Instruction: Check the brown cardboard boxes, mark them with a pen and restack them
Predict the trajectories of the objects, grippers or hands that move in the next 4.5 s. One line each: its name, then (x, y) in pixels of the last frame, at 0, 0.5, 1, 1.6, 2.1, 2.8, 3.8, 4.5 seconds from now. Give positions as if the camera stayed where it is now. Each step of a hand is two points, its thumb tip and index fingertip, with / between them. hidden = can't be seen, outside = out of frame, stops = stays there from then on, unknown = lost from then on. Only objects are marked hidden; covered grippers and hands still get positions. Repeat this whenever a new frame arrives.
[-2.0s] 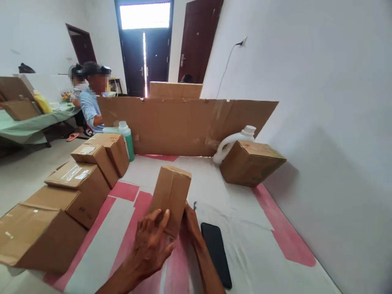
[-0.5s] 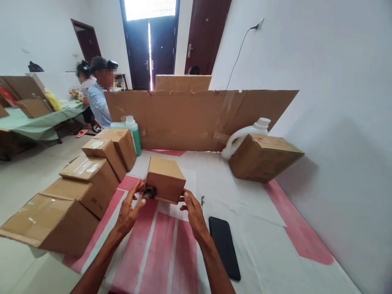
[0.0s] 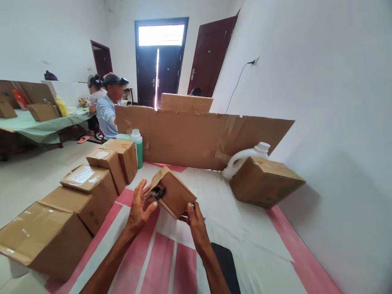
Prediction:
small plain cardboard box with a blackened corner hole: (171, 193) (176, 195) (174, 218) (177, 218) (180, 220) (184, 222) stops
black and clear pen: (210, 230) (210, 230) (210, 230) (203, 229) (222, 203) (218, 205) hidden (203, 238)
left hand: (155, 201)/(147, 181) (166, 190)/(160, 176) (174, 207)/(165, 184) (174, 210)/(165, 187) (177, 213)/(170, 188) (181, 216)/(174, 188) stops
right hand: (189, 202)/(187, 196) (188, 220)/(185, 219) (186, 232)/(183, 220) (202, 241)/(201, 244) (218, 202)/(217, 205) (201, 204)/(201, 204) unknown

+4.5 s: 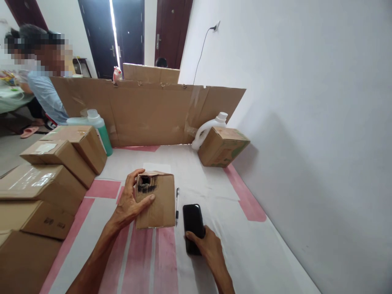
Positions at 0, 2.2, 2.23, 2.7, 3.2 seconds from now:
small plain cardboard box with a blackened corner hole: (156, 200) (144, 197) (144, 197) (152, 190) hidden
black smartphone: (194, 229) (162, 207) (166, 207) (204, 216) (206, 216)
right hand: (189, 231)/(196, 231) (177, 194)/(149, 199) (182, 194)/(152, 199) (207, 206)/(204, 216) (179, 205)/(188, 194)

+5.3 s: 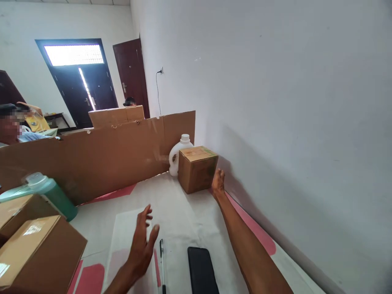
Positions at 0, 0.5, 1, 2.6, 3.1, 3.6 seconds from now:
cardboard box with green print: (197, 169) (197, 173) (135, 198) (146, 239) (138, 227) (132, 218)
left hand: (157, 223)/(151, 205) (189, 171)/(187, 166) (119, 223)/(118, 210) outside outside/(152, 272) (136, 270)/(130, 237)

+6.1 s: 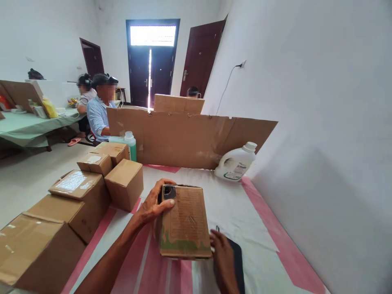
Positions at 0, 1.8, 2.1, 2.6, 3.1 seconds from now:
cardboard box with green print: (183, 221) (193, 228) (192, 226) (186, 227) (187, 227)
black and clear pen: (217, 229) (214, 238) (267, 224) (221, 210) (217, 216)
left hand: (172, 201)/(173, 186) (186, 207)/(183, 187) (186, 211)/(181, 187) (184, 209)/(178, 187) (177, 210)/(172, 187)
right hand: (210, 228)/(208, 229) (221, 240)/(224, 254) (250, 215)/(247, 216) (198, 203)/(197, 202) (217, 214)/(220, 224)

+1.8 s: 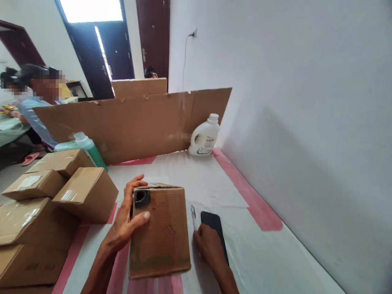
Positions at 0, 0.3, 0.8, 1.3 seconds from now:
black and clear pen: (194, 220) (229, 198) (180, 202) (191, 199)
left hand: (148, 209)/(147, 185) (151, 213)/(145, 185) (148, 212)/(141, 187) (139, 216)/(135, 189)
right hand: (200, 221)/(204, 234) (214, 196)/(213, 196) (158, 203)/(157, 202) (191, 198)/(195, 207)

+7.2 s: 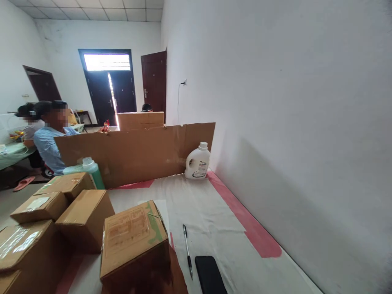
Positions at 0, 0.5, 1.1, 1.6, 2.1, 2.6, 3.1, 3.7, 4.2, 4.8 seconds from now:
small plain cardboard box with a blackened corner hole: (86, 219) (86, 219) (86, 219) (86, 219) (86, 219) (121, 247) (119, 249) (125, 232) (141, 248) (148, 248)
cardboard box with green print: hidden (221, 187) (216, 176) (209, 176) stops

